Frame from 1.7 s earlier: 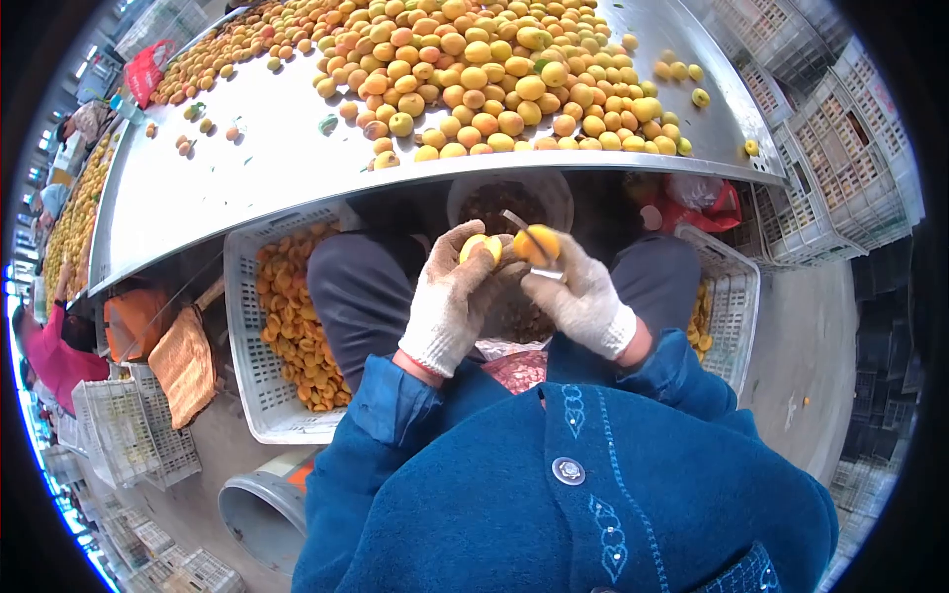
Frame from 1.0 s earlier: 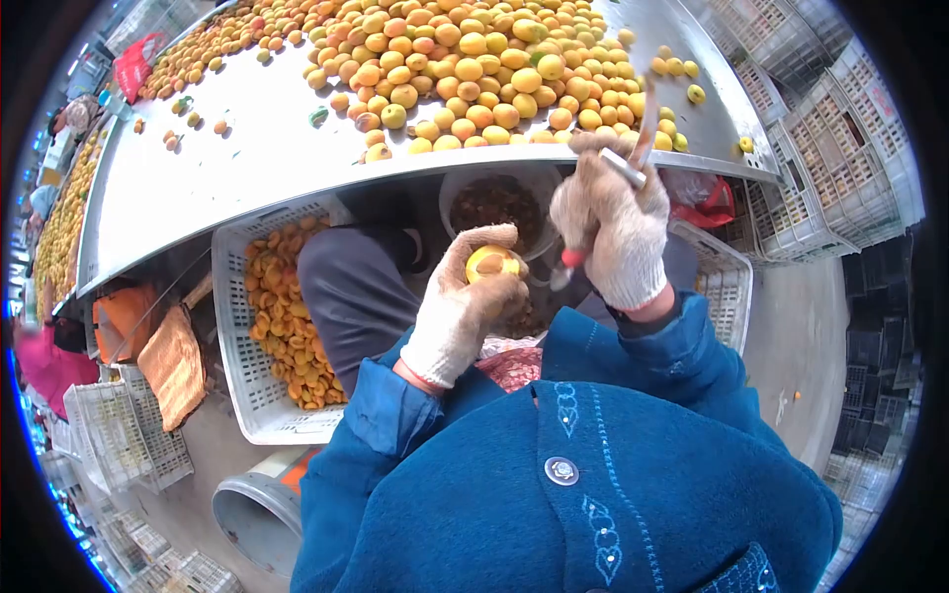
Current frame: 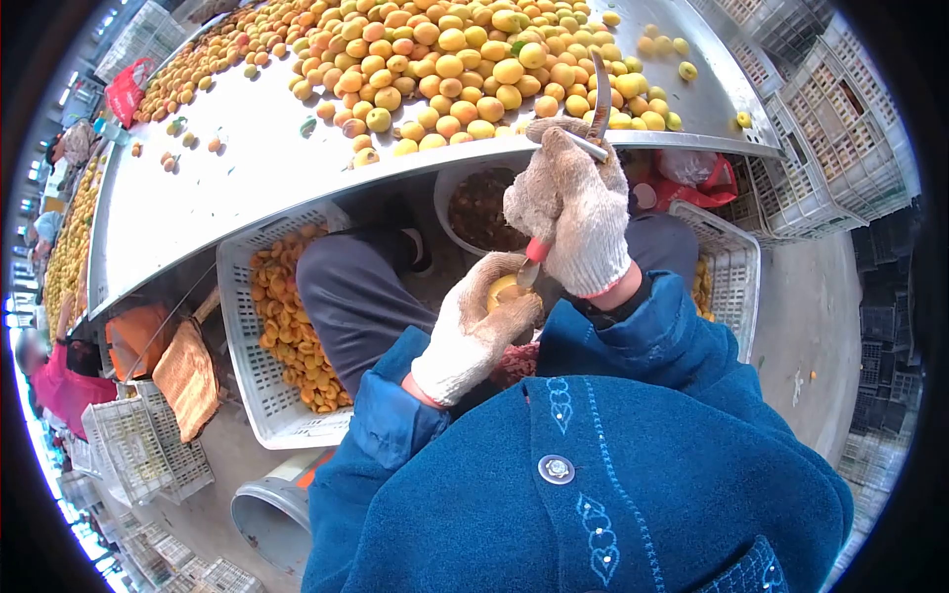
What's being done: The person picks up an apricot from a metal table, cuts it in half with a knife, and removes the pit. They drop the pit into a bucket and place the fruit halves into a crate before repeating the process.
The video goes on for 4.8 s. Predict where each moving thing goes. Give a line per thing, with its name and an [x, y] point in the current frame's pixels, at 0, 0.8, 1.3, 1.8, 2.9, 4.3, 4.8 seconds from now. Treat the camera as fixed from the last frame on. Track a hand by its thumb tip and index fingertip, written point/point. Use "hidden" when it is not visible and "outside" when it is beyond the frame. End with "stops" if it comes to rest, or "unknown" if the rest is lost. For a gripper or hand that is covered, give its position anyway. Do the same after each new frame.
red-handled curved knife: [581, 151] [573, 172] [561, 192] [580, 159] [577, 173] [565, 143] [581, 149]
halved yellow apricot: [506, 292] [515, 291] [521, 289] [485, 264] [511, 260] [490, 253] [475, 247]
left hand: [533, 300]/[530, 271] [533, 301]/[532, 273] [512, 256]/[524, 257] [446, 229]/[506, 246] [516, 242]/[526, 243] [476, 234]/[495, 228] [479, 237]/[486, 222]
right hand: [556, 133]/[533, 130] [551, 150]/[536, 158] [559, 135]/[552, 154] [552, 136]/[542, 139] [585, 115]/[581, 138] [536, 134]/[535, 115] [561, 137]/[554, 132]

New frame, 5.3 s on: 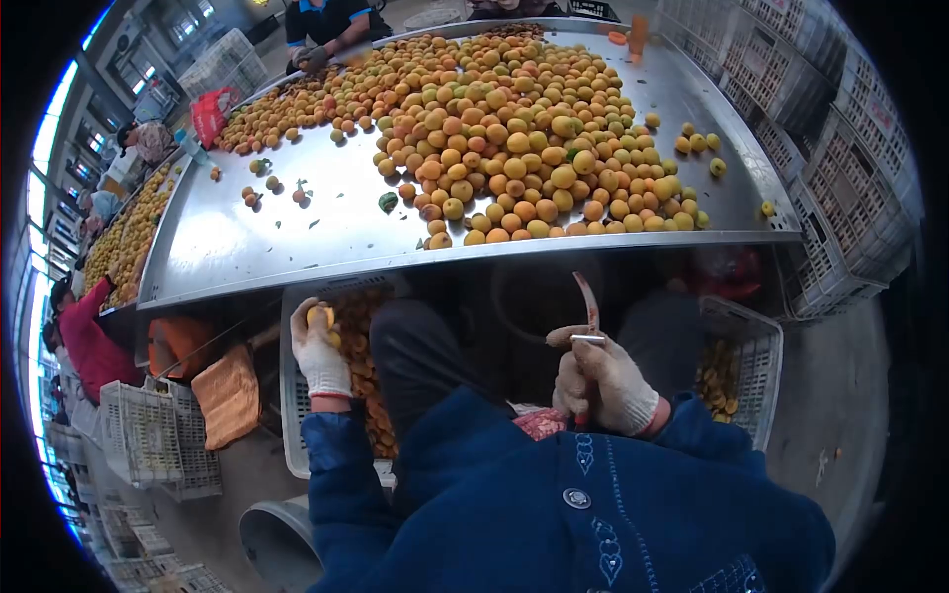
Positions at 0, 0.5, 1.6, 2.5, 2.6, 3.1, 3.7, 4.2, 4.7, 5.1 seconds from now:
red-handled curved knife: [590, 335] [645, 309] [546, 195] [528, 187] [524, 163] [474, 157] [530, 155] [542, 167] [511, 188] [505, 191]
orange-red apricot: hidden hidden hidden [516, 196] [504, 178] [448, 152] [486, 162] [505, 176] [496, 178] [491, 185]
left hand: [319, 307]/[315, 298] [386, 244]/[385, 242] [501, 156]/[512, 157] [412, 163]/[428, 160] [432, 159]/[447, 159] [446, 157]/[467, 149] [477, 154]/[499, 154] [493, 165]/[513, 168] [486, 166]/[504, 173] [477, 173]/[493, 178]
right hand: [576, 343]/[557, 342] [632, 319]/[618, 329] [536, 206]/[548, 205] [513, 203]/[530, 199] [505, 181]/[515, 188] [454, 145]/[459, 161] [545, 139]/[513, 168] [537, 171]/[528, 177] [501, 195]/[512, 199] [493, 198]/[508, 200]

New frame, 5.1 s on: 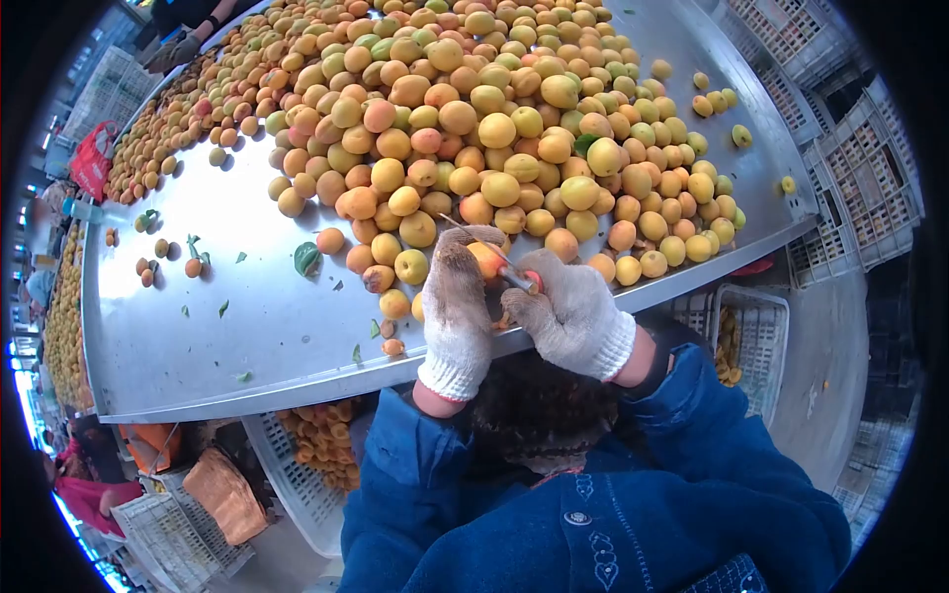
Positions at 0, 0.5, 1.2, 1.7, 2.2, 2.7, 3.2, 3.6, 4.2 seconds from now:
orange-red apricot: [485, 261] [487, 261] [450, 224] [458, 234] [470, 236] [458, 237] [479, 231] [498, 237] [506, 243]
left hand: [458, 246]/[482, 236] [462, 257]/[481, 243] [411, 233]/[442, 190] [437, 240]/[445, 202] [423, 230]/[488, 210] [401, 226]/[468, 204] [492, 266]/[473, 208] [502, 242]/[492, 208] [513, 254]/[498, 217]
right hand: [500, 301]/[520, 286] [486, 289]/[507, 278] [498, 288]/[500, 285] [487, 299]/[492, 294] [488, 296]/[501, 274] [482, 294]/[508, 275] [497, 282]/[516, 261] [513, 276]/[531, 206] [517, 283]/[527, 199]

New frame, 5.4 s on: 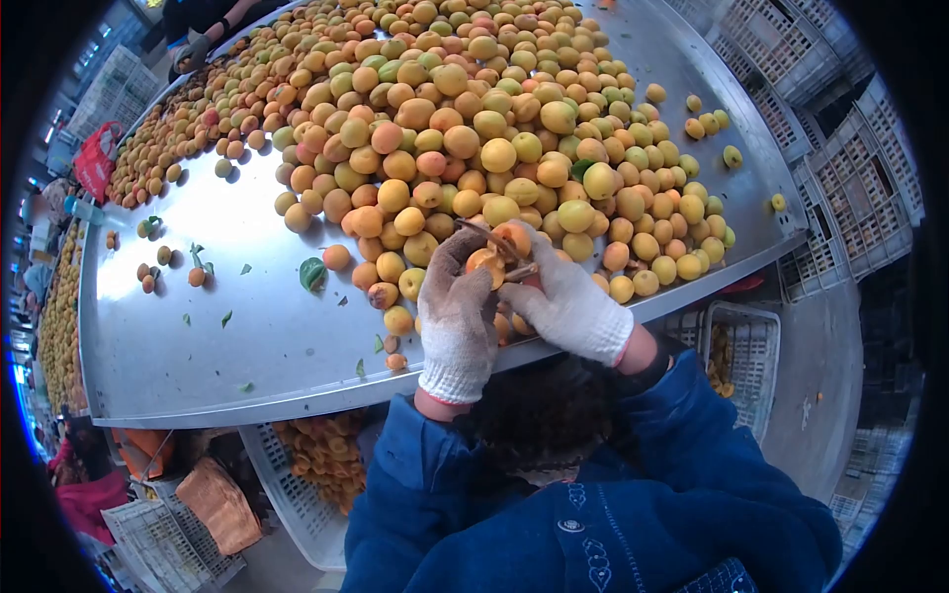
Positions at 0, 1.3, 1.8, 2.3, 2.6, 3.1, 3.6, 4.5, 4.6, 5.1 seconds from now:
red-handled curved knife: [517, 264] [586, 247] [564, 249] [618, 230] [634, 239] [708, 231] [696, 226] [684, 239] [685, 238] [619, 256]
orange-red apricot: [498, 254] [533, 265] [511, 277] [531, 281] [535, 282] [496, 290] hidden hidden hidden hidden
yellow-orange apricot: [558, 267] [558, 267] [558, 267] [558, 267] [558, 267] [558, 267] [558, 267] [560, 266] [564, 268] [578, 279]
left hand: [488, 271]/[481, 231] [539, 283]/[532, 243] [521, 264]/[528, 249] [497, 276]/[498, 263] [523, 291]/[519, 270] [514, 287]/[488, 275] [296, 437]/[271, 426] [576, 280]/[544, 270] [579, 281]/[549, 268] [597, 290]/[587, 254]
right hand: [506, 289]/[519, 220] [561, 245]/[551, 242] [542, 264]/[538, 252] [597, 233]/[584, 228] [613, 245]/[604, 245] [718, 204]/[704, 203] [707, 200]/[686, 202] [681, 234]/[660, 239] [683, 234]/[662, 241] [617, 269]/[606, 272]

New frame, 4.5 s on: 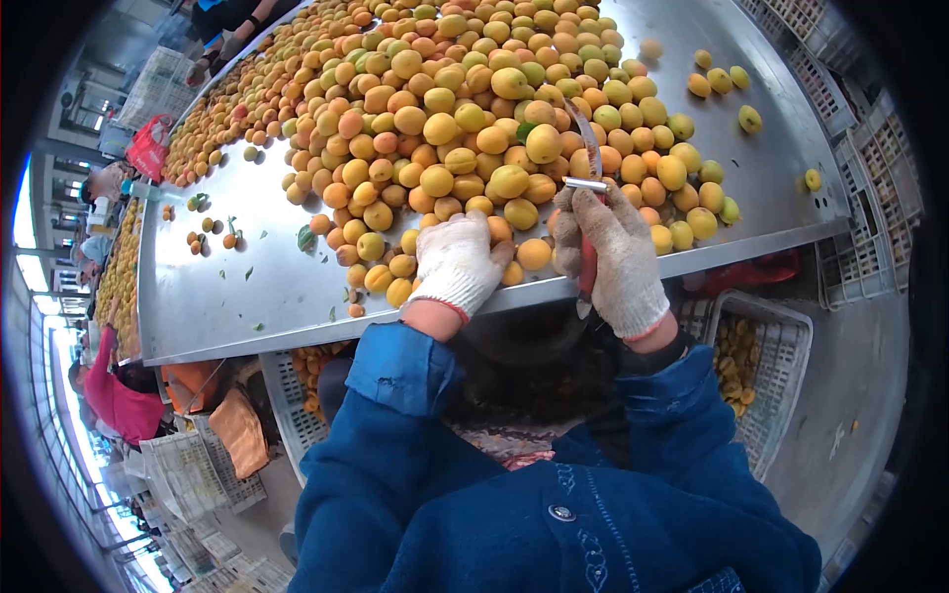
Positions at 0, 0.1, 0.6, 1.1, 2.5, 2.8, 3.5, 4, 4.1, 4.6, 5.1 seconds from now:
red-handled curved knife: [592, 200] [589, 199] [505, 219] [467, 234] [412, 264] [414, 259] [385, 266] [402, 279] [400, 280] [415, 274] [416, 267]
yellow-orange apricot: [497, 231] [495, 233] [470, 243] [443, 232] [387, 259] [384, 260] [360, 249] [355, 245] [354, 247] [349, 252] [371, 245]
left hand: [506, 246]/[476, 235] [501, 247]/[476, 233] [469, 254]/[484, 218] [458, 231]/[449, 201] [366, 258]/[385, 238] [369, 261]/[384, 248] [321, 243]/[356, 221] [312, 248]/[353, 217] [312, 250]/[352, 219] [319, 251]/[353, 225] [328, 243]/[380, 220]
right hand: [581, 193]/[562, 200] [581, 193]/[560, 202] [494, 233]/[495, 236] [454, 249]/[470, 238] [395, 281]/[416, 266] [397, 281]/[422, 266] [373, 286]/[386, 297] [385, 303]/[407, 277] [383, 304]/[406, 278] [394, 299]/[423, 280] [402, 290]/[424, 274]

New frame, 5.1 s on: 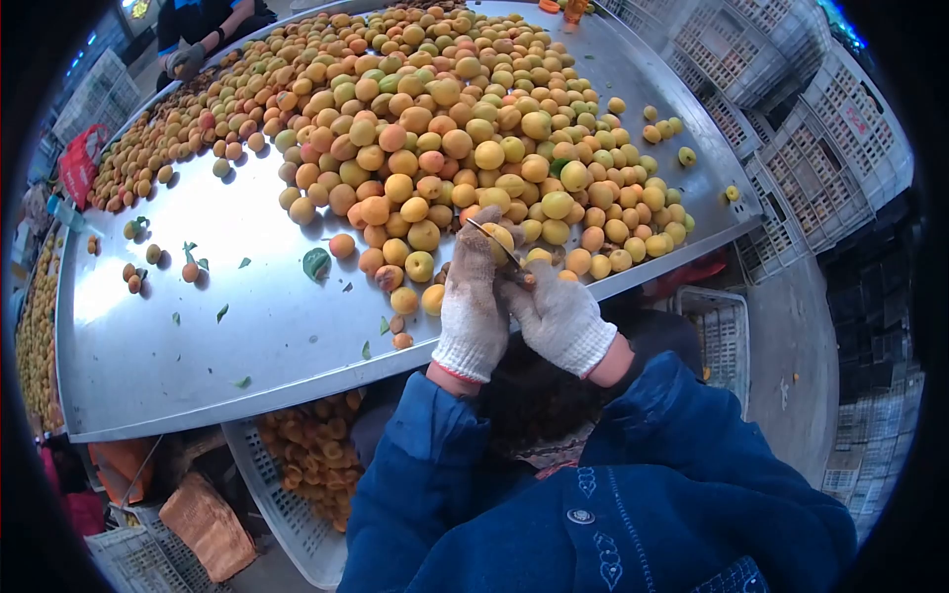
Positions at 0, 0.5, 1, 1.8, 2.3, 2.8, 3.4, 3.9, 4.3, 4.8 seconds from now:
red-handled curved knife: [520, 270] [515, 273] [511, 269] [511, 275] [514, 276] [530, 277] [525, 272] [538, 283] [551, 273] [543, 278]
yellow-orange apricot: [494, 243] [491, 245] [485, 244] [480, 248] [484, 251] [489, 250] [494, 255] [514, 260] [530, 257] [525, 265]
left hand: [465, 234]/[499, 220] [452, 233]/[496, 218] [455, 233]/[490, 215] [445, 238]/[500, 227] [451, 232]/[501, 226] [498, 245]/[501, 223] [509, 247]/[510, 233] [523, 261]/[527, 226] [536, 264]/[533, 230] [534, 274]/[534, 242]
right hand: [508, 294]/[525, 277] [502, 295]/[521, 282] [506, 290]/[520, 268] [498, 290]/[516, 268] [505, 294]/[515, 267] [515, 300]/[519, 305] [518, 297]/[518, 293] [523, 307]/[526, 309] [541, 292]/[553, 243] [533, 296]/[533, 253]

